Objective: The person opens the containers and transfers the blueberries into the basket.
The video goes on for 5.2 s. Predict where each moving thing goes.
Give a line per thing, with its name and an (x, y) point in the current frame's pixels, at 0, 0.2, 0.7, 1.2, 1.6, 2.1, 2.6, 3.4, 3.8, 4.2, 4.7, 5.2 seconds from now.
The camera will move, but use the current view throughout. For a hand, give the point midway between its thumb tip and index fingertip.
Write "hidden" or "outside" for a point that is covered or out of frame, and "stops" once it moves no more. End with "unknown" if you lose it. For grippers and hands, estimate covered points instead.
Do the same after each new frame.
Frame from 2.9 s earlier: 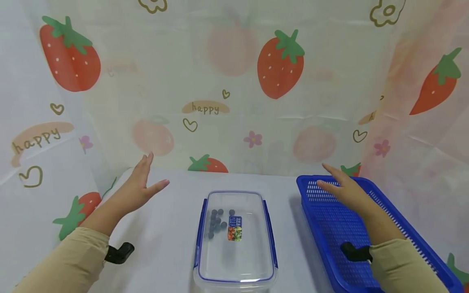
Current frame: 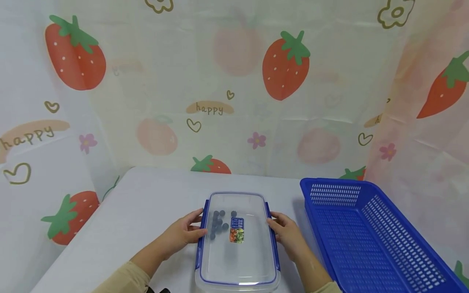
right hand: (262, 210) (262, 210) (262, 209) (262, 209) (262, 209) (262, 210) (263, 210) (263, 210) (263, 210) (263, 212) (265, 213) (270, 216)

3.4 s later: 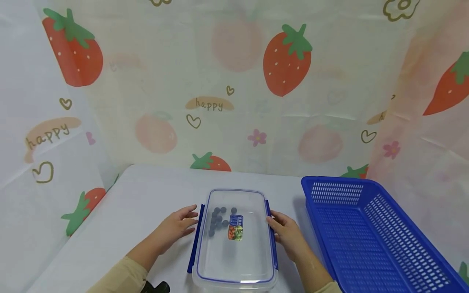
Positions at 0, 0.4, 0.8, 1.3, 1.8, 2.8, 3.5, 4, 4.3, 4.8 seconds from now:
clear lid with blue rim and label: (235, 234) (236, 233) (236, 233) (236, 233) (237, 233) (237, 233) (243, 228) (248, 224) stops
clear plastic container with blue latches: (235, 239) (236, 239) (236, 239) (236, 239) (237, 239) (237, 238) (242, 235) (246, 232) stops
left hand: (197, 207) (206, 213) (207, 215) (208, 215) (208, 214) (207, 222) (212, 214) (218, 211) stops
right hand: (262, 208) (262, 209) (262, 211) (264, 212) (270, 214) (263, 217) (267, 213) (269, 210) stops

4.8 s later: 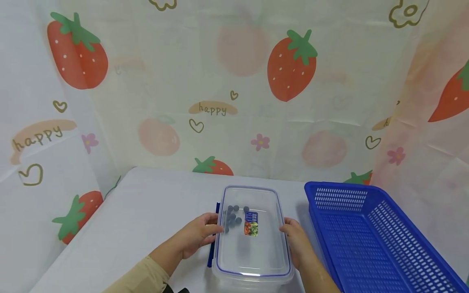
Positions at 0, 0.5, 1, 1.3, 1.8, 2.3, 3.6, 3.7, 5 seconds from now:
clear lid with blue rim and label: (252, 229) (252, 227) (252, 225) (253, 225) (255, 224) (242, 214) (166, 206) (161, 207) (155, 233)
left hand: (222, 216) (222, 218) (221, 214) (222, 214) (224, 214) (210, 204) (137, 203) (131, 205) (131, 231)
right hand: (275, 218) (275, 215) (277, 213) (278, 212) (279, 211) (270, 208) (200, 210) (196, 212) (183, 237)

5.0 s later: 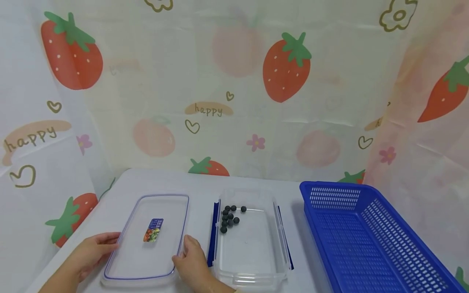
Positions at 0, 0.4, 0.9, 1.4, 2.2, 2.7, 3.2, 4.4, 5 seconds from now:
left hand: (127, 233) (128, 232) (126, 233) (119, 223) (139, 195) (169, 192) (198, 202) (228, 241) (223, 243)
right hand: (180, 238) (181, 240) (181, 240) (176, 234) (191, 208) (232, 178) (257, 173) (258, 180) (255, 181)

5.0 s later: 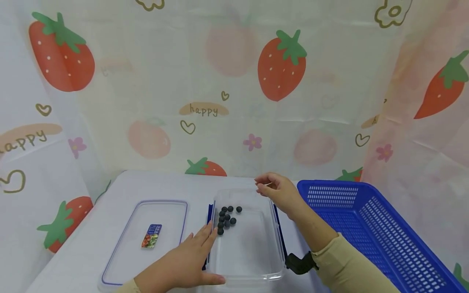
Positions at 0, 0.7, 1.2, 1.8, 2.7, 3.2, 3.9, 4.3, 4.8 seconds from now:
blueberry: (233, 221) (233, 221) (233, 221) (233, 221) (233, 221) (233, 221) (233, 224) (233, 217) (234, 210)
right hand: (252, 181) (251, 178) (244, 177) (231, 183) (228, 209) (231, 216) (231, 219) (231, 213) (231, 207)

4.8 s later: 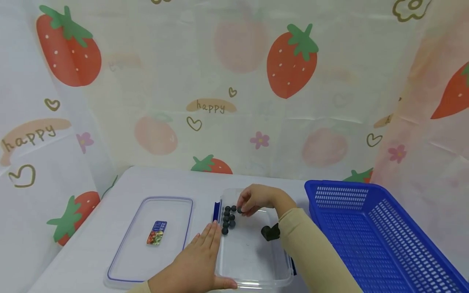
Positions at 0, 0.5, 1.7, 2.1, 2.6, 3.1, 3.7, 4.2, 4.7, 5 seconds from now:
blueberry: (240, 210) (253, 194) (332, 186) (339, 200) (339, 207) hidden hidden hidden hidden hidden
right hand: (237, 205) (250, 192) (323, 186) (330, 196) (329, 202) (332, 202) (330, 193) (315, 182) (293, 176) (277, 176)

